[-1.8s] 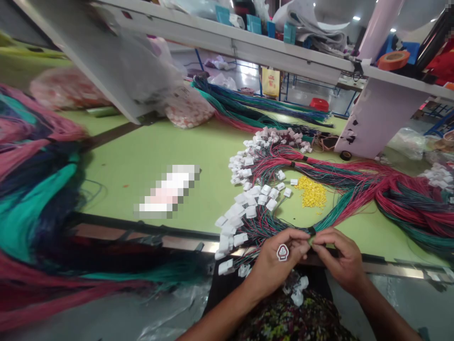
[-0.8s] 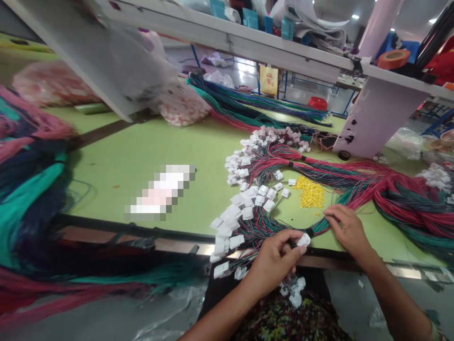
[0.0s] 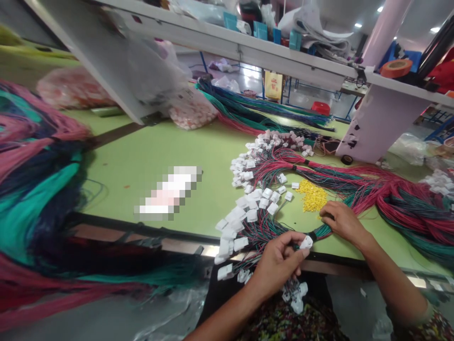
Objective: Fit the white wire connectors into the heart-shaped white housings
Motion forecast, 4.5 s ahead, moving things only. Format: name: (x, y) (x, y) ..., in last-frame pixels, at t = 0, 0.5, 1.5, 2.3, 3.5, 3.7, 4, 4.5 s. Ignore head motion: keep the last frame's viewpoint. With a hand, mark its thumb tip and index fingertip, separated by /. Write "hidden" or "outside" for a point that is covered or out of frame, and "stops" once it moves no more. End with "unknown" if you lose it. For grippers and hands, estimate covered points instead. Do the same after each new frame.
white connector housing: (306, 243) (306, 243) (303, 238) (301, 237) (250, 277) (251, 277) hidden hidden
left hand: (311, 251)/(307, 243) (310, 250)/(308, 242) (301, 245)/(307, 234) (301, 243)/(304, 234) (249, 286)/(245, 281) (252, 279)/(237, 262) (234, 277)/(241, 264) (245, 228)/(244, 219)
right hand: (324, 217)/(320, 221) (321, 215)/(320, 220) (312, 240)/(306, 242) (306, 234)/(307, 234) (301, 271)/(298, 264) (273, 268)/(268, 242) (266, 261)/(261, 233) (265, 234)/(262, 223)

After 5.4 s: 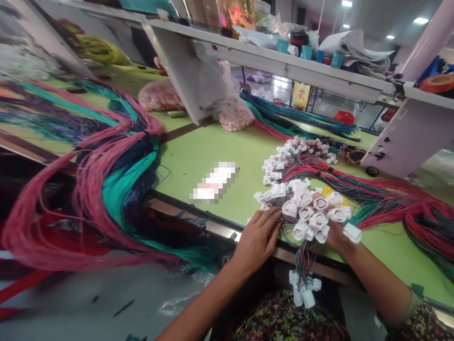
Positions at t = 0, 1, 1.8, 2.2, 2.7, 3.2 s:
wire bundle with white connectors: (305, 210) (280, 221) (287, 208) (289, 215) (293, 211) (291, 212)
left hand: (278, 224)/(285, 218) (309, 212)/(305, 212) (316, 211)/(304, 220) (316, 221)/(310, 231) (322, 231)/(308, 237) (318, 226)/(305, 241)

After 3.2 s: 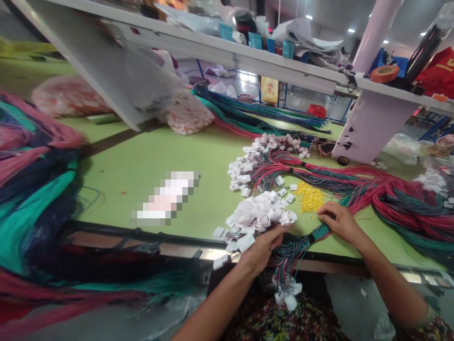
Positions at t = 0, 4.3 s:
wire bundle with white connectors: (257, 216) (255, 236)
left hand: (292, 223)/(280, 241) (287, 230)/(285, 222)

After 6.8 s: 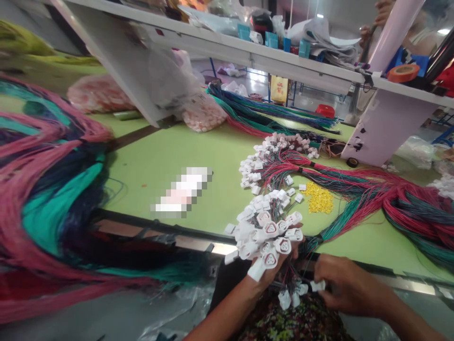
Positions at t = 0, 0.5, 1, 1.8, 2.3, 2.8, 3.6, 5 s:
wire bundle with white connectors: (267, 233) hidden hidden (260, 227) (260, 227) (261, 227) (259, 234) (252, 230)
white connector housing: hidden (302, 237) (306, 232) (298, 230) (299, 229) (298, 229) (299, 236) (321, 277)
right hand: (323, 288)/(315, 291) (305, 244)/(303, 234) (316, 252)/(308, 245) (315, 220)/(310, 222) (309, 225)/(310, 227) (311, 226)/(308, 227) (309, 238)/(302, 237) (316, 282)/(311, 283)

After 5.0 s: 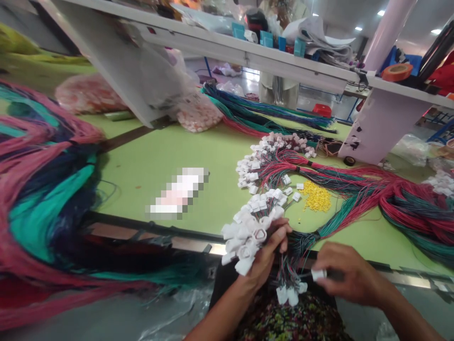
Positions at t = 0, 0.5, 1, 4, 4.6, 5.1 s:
wire bundle with white connectors: (250, 230) (254, 235) (259, 239) (256, 242) (257, 231) (254, 240)
white connector housing: hidden (294, 225) (294, 232) (297, 233) (304, 293) hidden
right hand: (314, 280)/(309, 281) (301, 236)/(302, 218) (303, 239)/(289, 233) (300, 238)/(299, 230) (311, 301)/(311, 295) (294, 236)/(290, 228)

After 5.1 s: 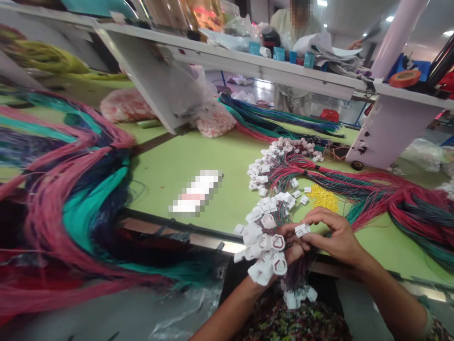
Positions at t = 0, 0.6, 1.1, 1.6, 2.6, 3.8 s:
wire bundle with white connectors: (264, 239) (276, 240) (270, 233) (270, 234) (267, 239) hidden
white connector housing: (302, 230) (315, 248) (307, 237) stops
left hand: (306, 243)/(303, 230) (309, 255)/(311, 248) (309, 241)/(307, 237) (308, 241)/(305, 237) (307, 241)/(304, 234) unknown
right hand: (302, 236)/(299, 229) (323, 243)/(319, 236) (319, 217)/(317, 220) (317, 218)/(315, 218) (313, 229)/(313, 231) (310, 238)/(311, 237)

